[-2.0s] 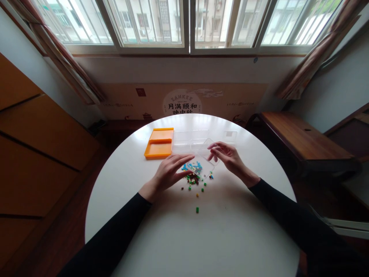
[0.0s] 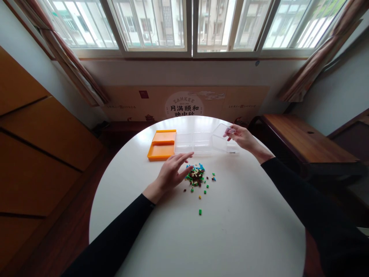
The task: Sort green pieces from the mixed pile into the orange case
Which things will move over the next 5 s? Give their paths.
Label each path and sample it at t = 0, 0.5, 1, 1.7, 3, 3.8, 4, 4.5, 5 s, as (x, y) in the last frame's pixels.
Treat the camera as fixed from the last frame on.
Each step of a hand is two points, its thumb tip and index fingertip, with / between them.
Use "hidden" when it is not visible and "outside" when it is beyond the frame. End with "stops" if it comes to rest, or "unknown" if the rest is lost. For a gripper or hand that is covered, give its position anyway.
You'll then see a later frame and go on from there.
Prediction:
left hand: (191, 168)/(193, 154) (191, 168)/(193, 155) (191, 168)/(194, 155) (191, 167)/(193, 155) (192, 167)/(193, 156) (192, 170)/(192, 161) (193, 178)/(193, 160) (201, 216)/(202, 165) (196, 193)/(199, 162)
right hand: (224, 133)/(226, 134) (226, 137)/(226, 138) (228, 139)/(224, 130) (239, 147)/(235, 140) (240, 154)/(237, 155) (238, 154)/(235, 150) (240, 155)/(236, 148) (211, 220)/(208, 168) (193, 206)/(195, 161)

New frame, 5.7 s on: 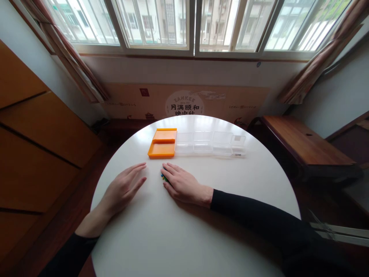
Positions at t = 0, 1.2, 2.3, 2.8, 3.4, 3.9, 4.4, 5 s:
pile of small colorful pieces: (165, 177) (161, 185) (153, 181) stops
left hand: (145, 179)/(147, 167) (172, 184)/(169, 166) (201, 190)/(198, 165) (201, 190)/(198, 167) (201, 190)/(198, 166) (201, 192)/(194, 164) stops
right hand: (163, 184)/(160, 171) (213, 187)/(206, 168) (215, 185)/(217, 160) (219, 174)/(221, 158) (218, 175)/(219, 156) (211, 187)/(213, 160) stops

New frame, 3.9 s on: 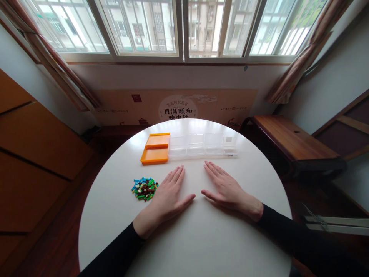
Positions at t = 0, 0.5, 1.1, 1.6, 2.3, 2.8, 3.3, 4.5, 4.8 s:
pile of small colorful pieces: (145, 189) (145, 189) (145, 189) (145, 189) (145, 189) (145, 189) (145, 189) (159, 188) (173, 184)
left hand: (193, 196)/(186, 169) (193, 197)/(187, 169) (193, 197)/(187, 169) (194, 197)/(187, 169) (194, 198)/(187, 169) (194, 198)/(187, 169) (194, 198)/(188, 169) (168, 194)/(168, 173) (181, 189)/(182, 174)

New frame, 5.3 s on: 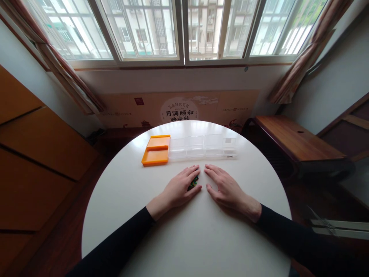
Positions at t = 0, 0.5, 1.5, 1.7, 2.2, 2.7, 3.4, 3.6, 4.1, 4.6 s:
left hand: (200, 188)/(202, 172) (191, 195)/(195, 170) (185, 183)/(185, 180) (185, 181)/(185, 180) (182, 180)/(183, 179) (173, 187)/(179, 182) (180, 180)/(182, 181) stops
right hand: (208, 185)/(203, 171) (205, 186)/(200, 171) (196, 182)/(193, 179) (196, 180)/(193, 178) (195, 184)/(190, 176) (195, 187)/(189, 182) (195, 180)/(194, 181) stops

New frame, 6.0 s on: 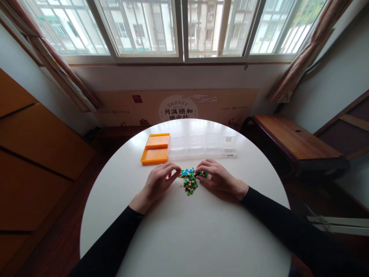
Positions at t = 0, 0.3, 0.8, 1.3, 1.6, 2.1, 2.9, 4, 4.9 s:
small light green piece: (180, 172) (166, 157) (161, 156) (163, 160) stops
left hand: (179, 172)/(179, 173) (164, 159)/(164, 159) (156, 158)/(156, 157) (160, 159)/(160, 158) (169, 163)/(168, 163) (183, 177)/(184, 176) (183, 179)/(184, 179) (192, 177)/(193, 176) (192, 176)/(192, 175)
right hand: (198, 178)/(196, 176) (198, 178)/(197, 178) (198, 178)/(197, 179) (199, 176)/(196, 177) (204, 172)/(198, 173) (210, 174)/(204, 173) (205, 174)/(202, 174) (196, 176)/(197, 174) (195, 176)/(195, 175)

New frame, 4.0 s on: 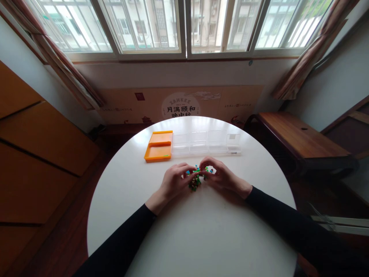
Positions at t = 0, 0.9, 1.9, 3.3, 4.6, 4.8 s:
small green piece: (197, 171) (197, 170) (166, 150) hidden (166, 154) (166, 154)
left hand: (197, 174)/(197, 173) (196, 173)/(197, 172) (164, 152)/(164, 152) (172, 158)/(171, 158) (195, 171)/(193, 170) (198, 172)/(196, 171)
right hand: (201, 173)/(202, 171) (200, 173)/(199, 171) (204, 169)/(202, 167) (214, 168)/(209, 170) (201, 175)/(201, 172) (200, 175)/(201, 172)

